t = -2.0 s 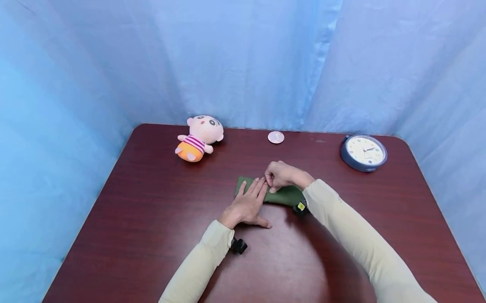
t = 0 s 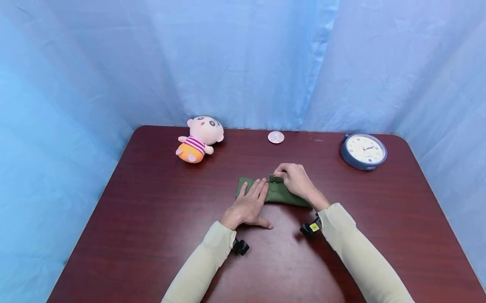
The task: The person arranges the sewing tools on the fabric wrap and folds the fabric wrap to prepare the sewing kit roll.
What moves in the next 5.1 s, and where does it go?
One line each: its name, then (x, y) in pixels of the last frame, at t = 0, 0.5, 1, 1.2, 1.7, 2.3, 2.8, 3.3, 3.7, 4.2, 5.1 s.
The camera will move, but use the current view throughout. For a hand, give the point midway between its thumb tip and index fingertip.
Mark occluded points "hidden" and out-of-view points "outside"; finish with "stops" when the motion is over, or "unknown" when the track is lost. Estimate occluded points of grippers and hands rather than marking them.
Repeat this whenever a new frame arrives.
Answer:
right hand: (279, 174) (279, 185) (277, 187) (277, 188) (277, 190) (279, 194) stops

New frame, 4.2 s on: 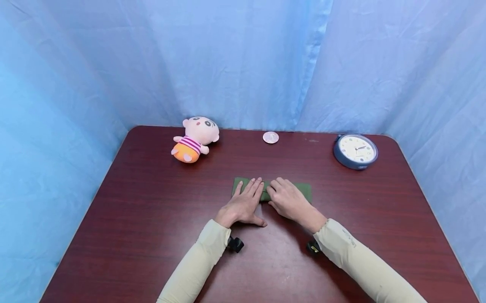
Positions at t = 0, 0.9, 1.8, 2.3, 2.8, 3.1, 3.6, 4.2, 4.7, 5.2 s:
right hand: (273, 195) (274, 194) (272, 187) (272, 188) (272, 197) (272, 197) (272, 195) (277, 187) (291, 180) (285, 196)

